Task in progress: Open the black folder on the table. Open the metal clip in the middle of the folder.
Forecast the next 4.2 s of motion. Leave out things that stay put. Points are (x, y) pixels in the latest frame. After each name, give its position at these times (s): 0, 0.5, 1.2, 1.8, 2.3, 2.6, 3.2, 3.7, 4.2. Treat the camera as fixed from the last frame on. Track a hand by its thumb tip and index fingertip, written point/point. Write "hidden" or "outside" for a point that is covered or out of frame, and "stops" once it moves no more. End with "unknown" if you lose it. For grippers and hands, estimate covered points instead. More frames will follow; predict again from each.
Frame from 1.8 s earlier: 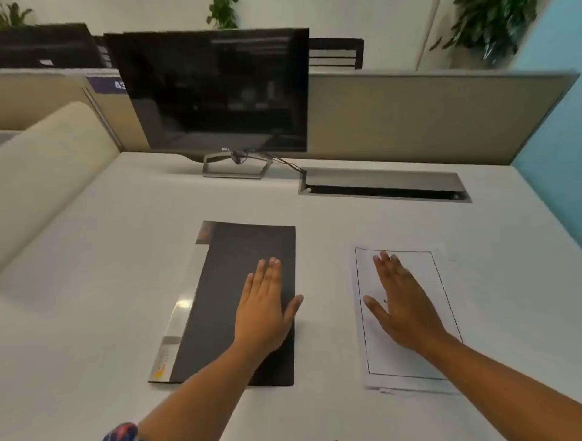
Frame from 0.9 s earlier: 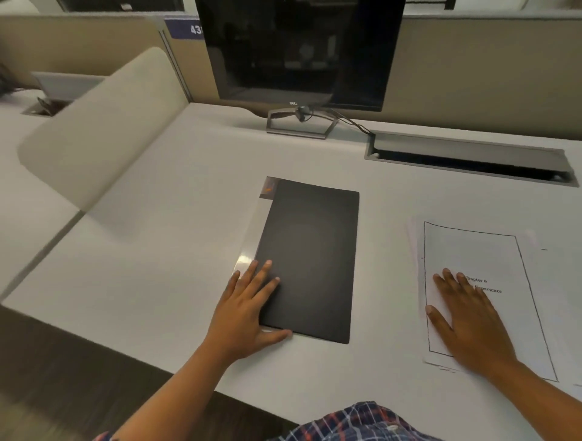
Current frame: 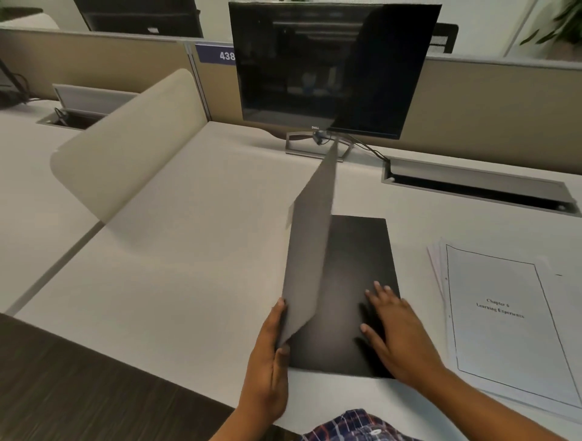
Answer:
black folder: (323, 277) (278, 283) (294, 292) stops
left hand: (285, 335)/(281, 301) (237, 316)/(160, 289) (216, 328)/(119, 326) (312, 300)/(301, 271) (308, 298)/(303, 270) (308, 299)/(300, 267) (312, 300)/(300, 266) (316, 292)/(300, 272) (318, 239)/(319, 269)
right hand: (364, 323)/(368, 289) (356, 336)/(362, 301) (375, 345)/(381, 309) stops

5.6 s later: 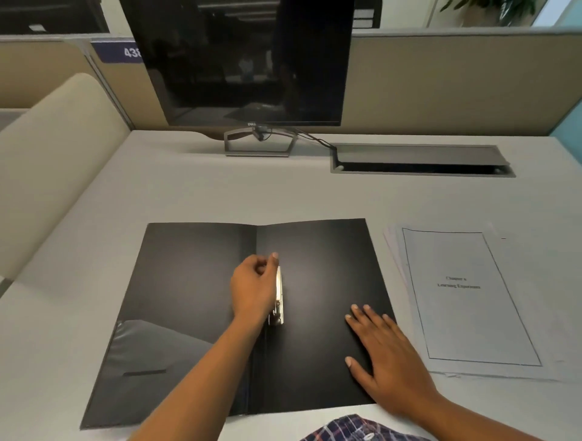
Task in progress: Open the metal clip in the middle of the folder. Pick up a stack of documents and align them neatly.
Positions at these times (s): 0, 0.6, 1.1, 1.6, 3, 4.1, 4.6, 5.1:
stack of white documents: (460, 292) (460, 292) (467, 295) (465, 296) (482, 296) (367, 249) (347, 248) (354, 250)
left hand: (275, 256)/(275, 269) (423, 302)/(401, 287) (452, 312)/(400, 279) (457, 319)/(411, 282) (457, 301)/(447, 298) (333, 239)/(328, 213) (269, 204)/(309, 200) (316, 240)/(308, 248)
right hand: (345, 356)/(346, 315) (520, 304)/(515, 290) (554, 309)/(564, 293) (534, 295)/(542, 296) (554, 316)/(540, 302) (402, 249)/(414, 215) (393, 245)/(402, 209) (381, 261)/(392, 229)

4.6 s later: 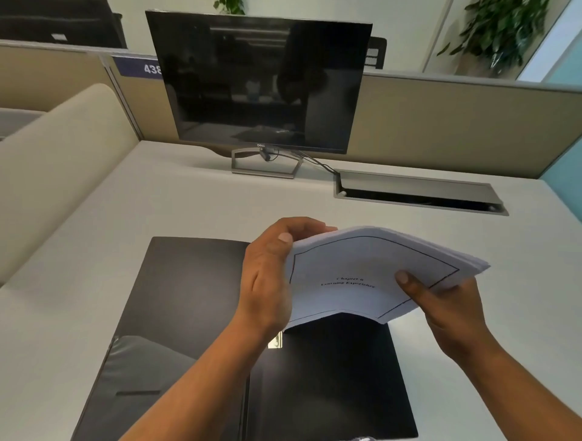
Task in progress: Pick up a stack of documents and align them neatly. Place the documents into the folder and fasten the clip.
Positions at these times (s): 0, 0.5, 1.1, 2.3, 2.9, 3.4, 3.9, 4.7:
stack of white documents: (356, 277) (359, 278) (362, 282) (337, 318) stops
left hand: (288, 230)/(325, 229) (326, 266)/(316, 274) (322, 274)/(325, 276) (286, 303)/(274, 301) (293, 319)/(275, 301) (287, 286)/(269, 286) (269, 257)/(270, 251) (294, 248)/(293, 234)
right hand: (402, 277)/(412, 243) (387, 292)/(398, 261) (404, 294)/(400, 284) (366, 307)/(364, 300) (374, 305)/(386, 299) (378, 310)/(382, 297) (376, 259)/(375, 248) (365, 263)/(370, 251)

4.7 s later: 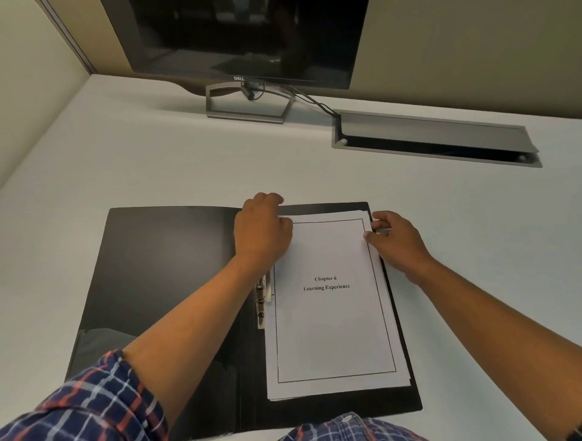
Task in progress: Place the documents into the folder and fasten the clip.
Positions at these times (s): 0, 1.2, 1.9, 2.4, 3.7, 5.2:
left hand: (280, 216)/(279, 198) (345, 225)/(376, 208) (253, 215)/(270, 213) (253, 251)/(257, 234) (301, 412)/(285, 343) (310, 397)/(290, 337)
right hand: (365, 231)/(372, 216) (399, 385)/(410, 351) (307, 392)/(288, 341) (313, 307)/(307, 275) (286, 217)/(287, 194) (390, 337)/(398, 318)

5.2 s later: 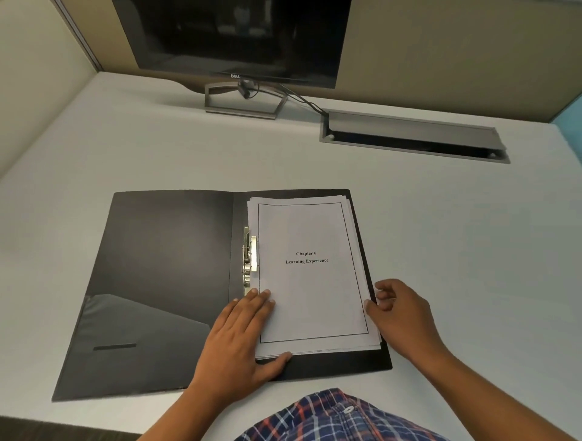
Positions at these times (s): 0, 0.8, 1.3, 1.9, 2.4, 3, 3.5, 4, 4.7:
left hand: (290, 352)/(274, 301) (288, 349)/(271, 299) (234, 230)/(231, 228) (246, 229)/(247, 234) (244, 249)/(247, 257) (246, 256)/(243, 263) (251, 280)/(230, 297) (254, 287)/(228, 299) (251, 289)/(226, 297)
right hand: (365, 303)/(373, 287) (350, 267)/(357, 256) (347, 272)/(358, 246) stops

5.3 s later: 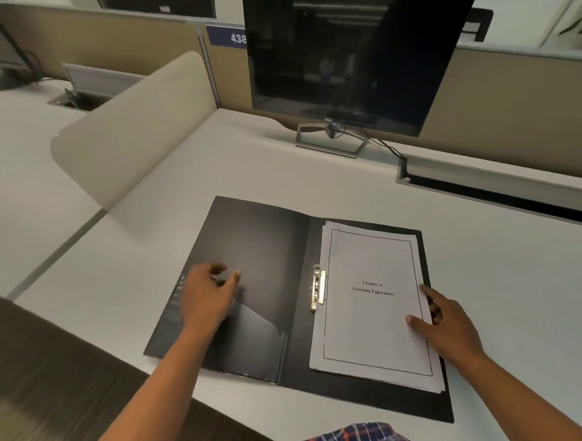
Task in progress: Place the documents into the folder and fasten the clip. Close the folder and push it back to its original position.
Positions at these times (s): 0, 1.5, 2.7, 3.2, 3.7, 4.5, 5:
black folder: (298, 295) (387, 307) (372, 310) (368, 254) (328, 209) (315, 207) (315, 207)
stack of white documents: (374, 298) (450, 349) hidden hidden hidden hidden hidden
left hand: (239, 271)/(227, 270) (408, 280)/(400, 274) (324, 300)/(319, 311) (306, 247)/(308, 255) (284, 209)/(282, 216) (307, 228)/(287, 223) (306, 230)/(289, 222)
right hand: (406, 314)/(422, 285) (460, 293)/(428, 297) (420, 364)/(433, 342) (434, 278)/(414, 269) (373, 226)/(370, 233) (345, 246)/(357, 229) (342, 243)/(357, 219)

